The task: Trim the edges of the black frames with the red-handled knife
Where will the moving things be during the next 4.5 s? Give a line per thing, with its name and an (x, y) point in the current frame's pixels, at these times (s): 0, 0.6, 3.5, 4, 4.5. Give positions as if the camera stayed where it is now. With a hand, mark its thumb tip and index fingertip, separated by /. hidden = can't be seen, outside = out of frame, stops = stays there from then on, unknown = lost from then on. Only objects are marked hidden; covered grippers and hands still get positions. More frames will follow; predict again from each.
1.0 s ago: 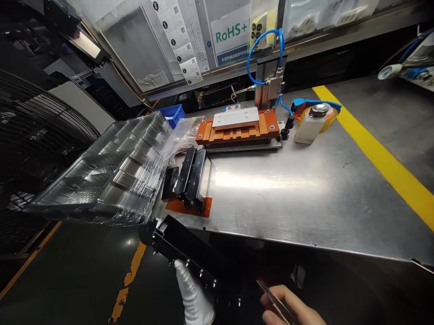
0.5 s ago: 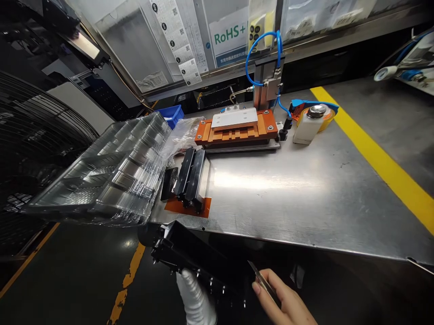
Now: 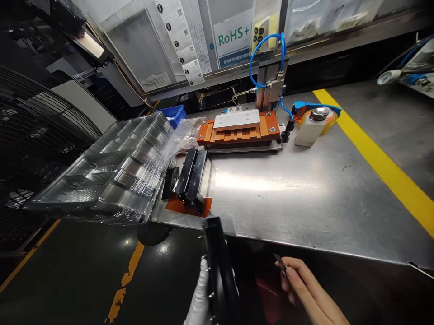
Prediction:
black plastic frame with window: (220, 271) (237, 288) (221, 276) (216, 282) (203, 280)
slim trimming knife: (286, 273) (285, 254) hidden hidden hidden
left hand: (212, 263)/(222, 261) (229, 278)/(240, 282) (208, 254)/(216, 246) (193, 276)/(204, 256) (174, 283)/(202, 255)
right hand: (286, 269)/(273, 262) (278, 259)/(267, 244) unknown

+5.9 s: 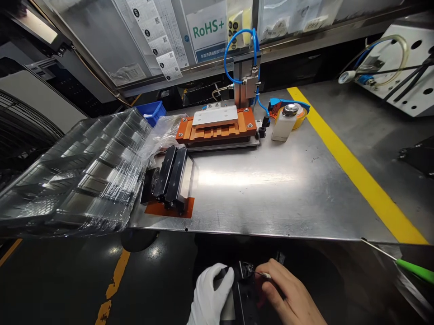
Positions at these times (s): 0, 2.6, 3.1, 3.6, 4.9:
black plastic frame with window: (237, 293) (203, 279) (196, 280) (201, 280) (202, 282)
slim trimming knife: (267, 276) hidden (245, 299) hidden (267, 279)
left hand: (223, 277)/(223, 269) (206, 290)/(219, 255) (198, 282)/(222, 255) (203, 283)/(225, 257) (203, 296)/(230, 266)

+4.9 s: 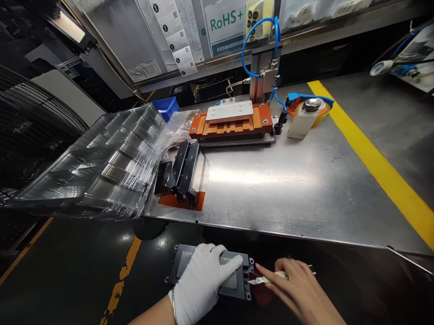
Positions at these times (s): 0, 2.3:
slim trimming knife: (277, 276) (264, 292)
right hand: (271, 283)/(257, 262) (256, 283)/(264, 313)

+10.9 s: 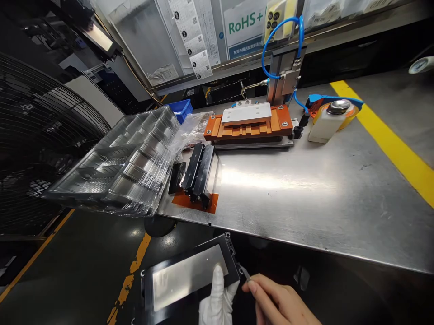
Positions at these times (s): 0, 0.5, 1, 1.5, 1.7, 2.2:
black plastic frame with window: (190, 277) (191, 274) (191, 276) (200, 264) (200, 262) (204, 262)

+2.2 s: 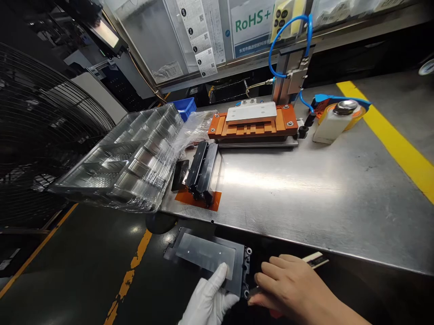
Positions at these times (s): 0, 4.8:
black plastic frame with window: (207, 258) outside

